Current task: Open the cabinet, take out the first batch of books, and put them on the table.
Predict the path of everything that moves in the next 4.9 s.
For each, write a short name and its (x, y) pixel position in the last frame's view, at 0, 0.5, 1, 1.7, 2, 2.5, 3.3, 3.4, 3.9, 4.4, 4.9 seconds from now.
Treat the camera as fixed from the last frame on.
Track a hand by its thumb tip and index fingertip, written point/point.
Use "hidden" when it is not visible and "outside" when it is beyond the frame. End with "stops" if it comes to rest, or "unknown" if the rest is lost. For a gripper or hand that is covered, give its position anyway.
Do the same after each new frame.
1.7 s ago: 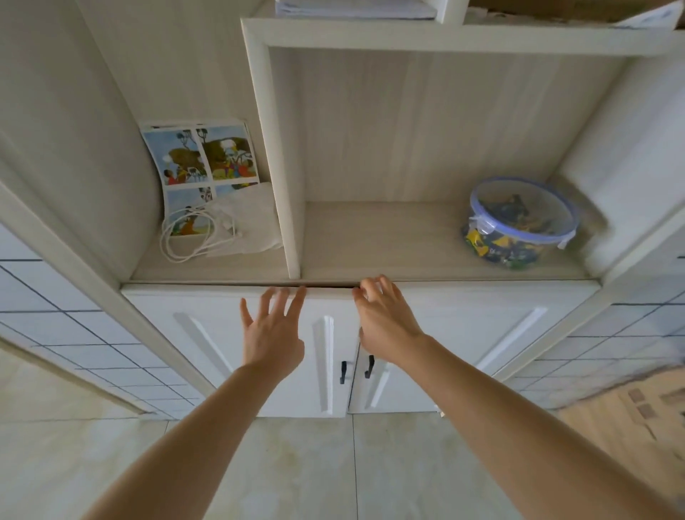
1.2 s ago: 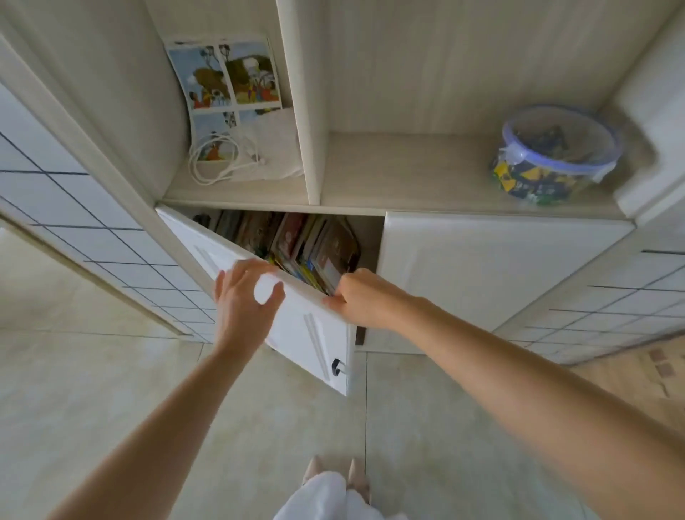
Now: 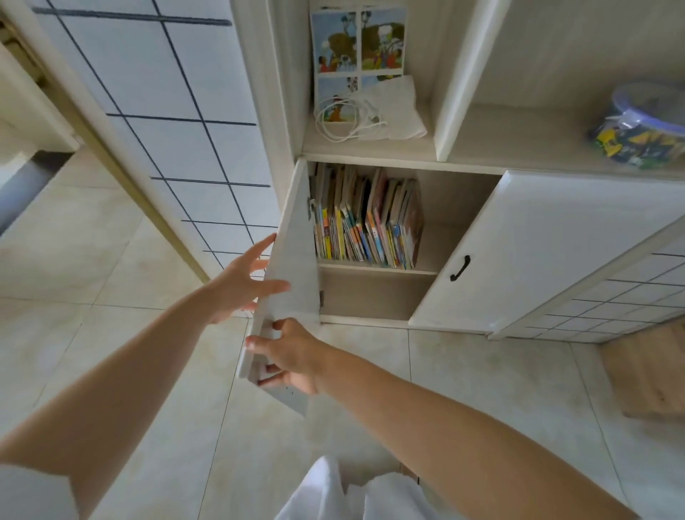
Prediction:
white cabinet door: (289, 284) (264, 280) (257, 296) (237, 317) stops
book stack with brown frog cover: (407, 225) (407, 225) (407, 225) (407, 225) (407, 225) (403, 214) (419, 218) (423, 218) (416, 250) (402, 262) (390, 265)
left hand: (290, 287)/(279, 235) (249, 261)/(253, 254) (270, 228)/(273, 210) (390, 247)/(390, 233) (405, 247)/(393, 236) (408, 235)/(394, 224) (421, 244)/(405, 224) (422, 246)/(408, 225) (416, 279)/(402, 252) (399, 276)/(387, 258) (382, 280)/(372, 271)
right hand: (242, 342)/(262, 330) (197, 331)/(227, 323) (311, 306)/(312, 300) (425, 226)/(426, 228) (406, 215)/(409, 219) (388, 213)/(397, 225) (405, 218)/(412, 216) (407, 219)/(413, 217) (400, 247)/(413, 238) (416, 239)/(414, 228) (410, 249)/(403, 234)

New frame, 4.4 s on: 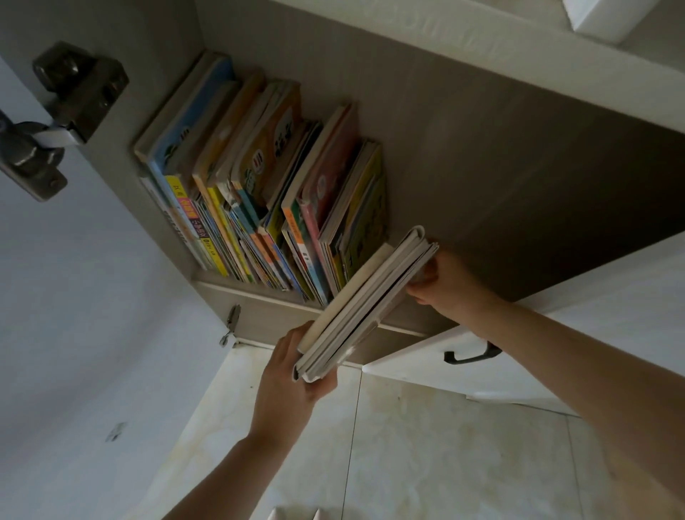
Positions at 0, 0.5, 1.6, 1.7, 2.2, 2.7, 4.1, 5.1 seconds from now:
book stack with brown frog cover: (366, 306) (341, 309) outside outside hidden hidden hidden hidden
left hand: (345, 365)/(325, 321) (308, 360)/(291, 333) outside outside unknown
right hand: (400, 284)/(400, 256) (383, 305)/(374, 266) unknown

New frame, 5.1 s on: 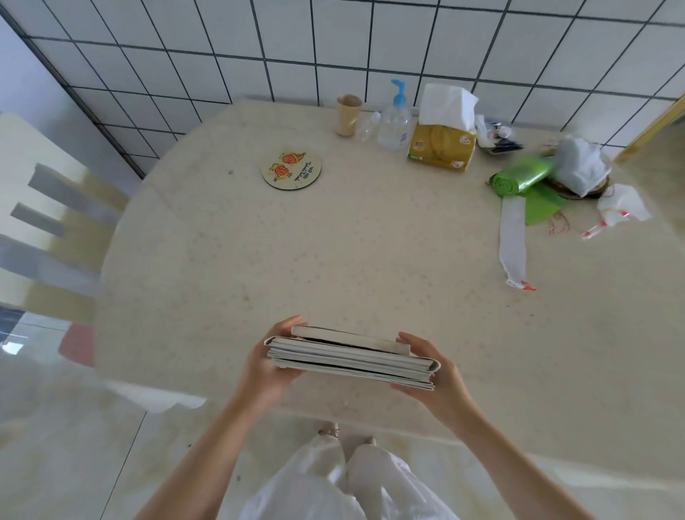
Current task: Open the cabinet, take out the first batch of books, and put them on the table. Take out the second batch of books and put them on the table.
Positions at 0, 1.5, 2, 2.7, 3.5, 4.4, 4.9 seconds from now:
book stack with brown frog cover: (351, 357) (348, 276) (342, 271) (342, 269) (325, 281) hidden hidden
left hand: (314, 363)/(305, 319) (316, 268)/(318, 267) (306, 266)/(305, 264) (299, 271)/(299, 257) (360, 382)/(376, 379) outside unknown
right hand: (391, 389)/(397, 335) (391, 278)/(390, 269) (384, 274)/(381, 266) (385, 290)/(387, 278) (393, 448)/(405, 426) unknown

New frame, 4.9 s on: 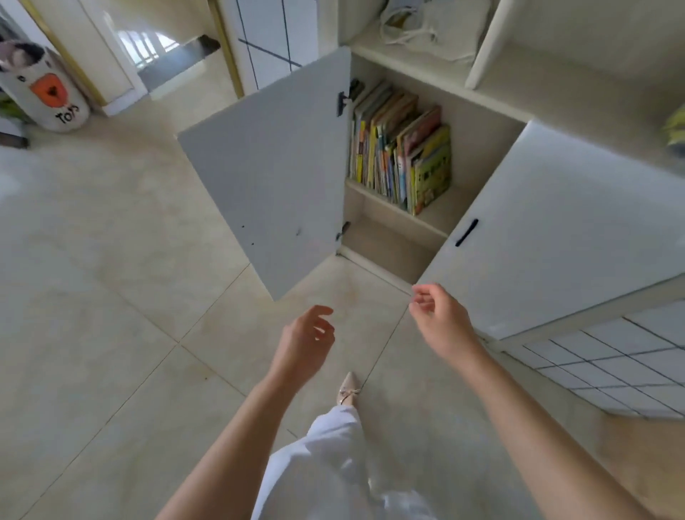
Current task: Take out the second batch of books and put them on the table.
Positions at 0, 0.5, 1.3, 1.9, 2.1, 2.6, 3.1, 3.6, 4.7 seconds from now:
book stack with green bear cover: (424, 161) (424, 161) (424, 161) (426, 154) (427, 155) (453, 162) (450, 161) (439, 172) (395, 211)
left hand: (325, 335)/(333, 316) (366, 204)/(371, 191) (417, 174)/(411, 161) (422, 176)/(409, 154) (421, 178)/(408, 156) (434, 187)/(424, 168) (437, 187)/(424, 170) (424, 188)/(415, 181) (385, 211)/(380, 205)
right hand: (412, 303)/(413, 292) (437, 183)/(440, 182) (420, 138)/(433, 144) (412, 121)/(420, 141) (412, 128)/(416, 141) (443, 142)/(442, 151) (432, 143)/(440, 153) (422, 156)/(424, 158) (414, 197)/(417, 180)

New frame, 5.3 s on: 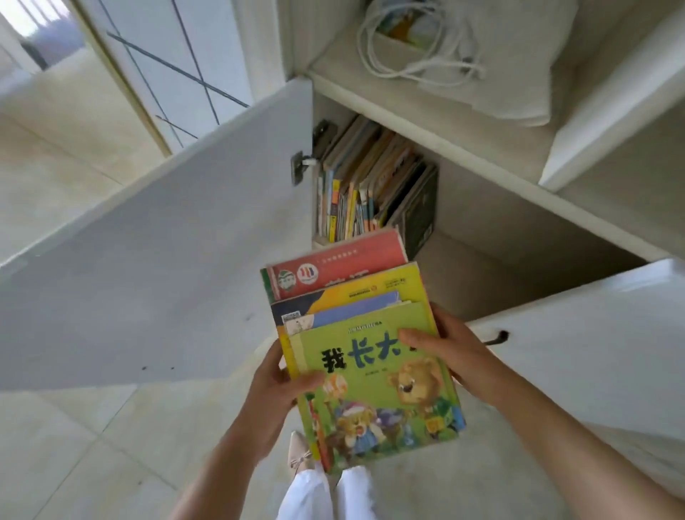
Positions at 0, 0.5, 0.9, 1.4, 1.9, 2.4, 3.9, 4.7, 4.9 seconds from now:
book stack with green bear cover: (364, 354) (241, 519) outside hidden hidden hidden hidden hidden hidden
left hand: (327, 387)/(315, 338) outside outside unknown
right hand: (400, 339)/(397, 311) (276, 490)/(273, 431) outside unknown

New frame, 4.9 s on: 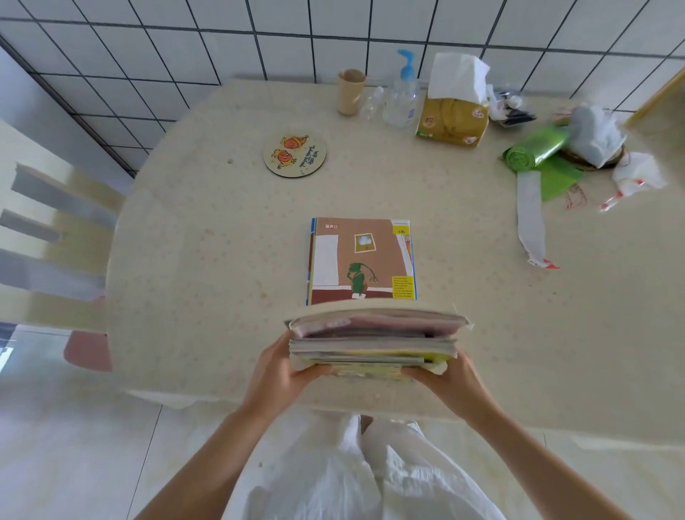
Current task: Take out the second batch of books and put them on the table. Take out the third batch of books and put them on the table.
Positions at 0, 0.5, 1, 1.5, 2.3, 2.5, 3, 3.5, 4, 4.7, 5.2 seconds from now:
book stack with green bear cover: (375, 338) (379, 273) (367, 272) (365, 266) (358, 263) (358, 263) (358, 263) (358, 263) (358, 263) hidden hidden
left hand: (331, 363)/(318, 335) (343, 277)/(320, 258) (333, 266)/(326, 259) (333, 256)/(325, 250) (334, 253)/(321, 229) (343, 261)/(335, 237) (340, 301)/(350, 282) (421, 349)/(435, 325) outside unknown
right hand: (404, 372)/(411, 345) (407, 270)/(413, 268) (389, 266)/(395, 270) (396, 266)/(397, 259) (415, 265)/(430, 242) (418, 265)/(431, 243) (422, 309)/(436, 283) (489, 397)/(512, 370) outside unknown

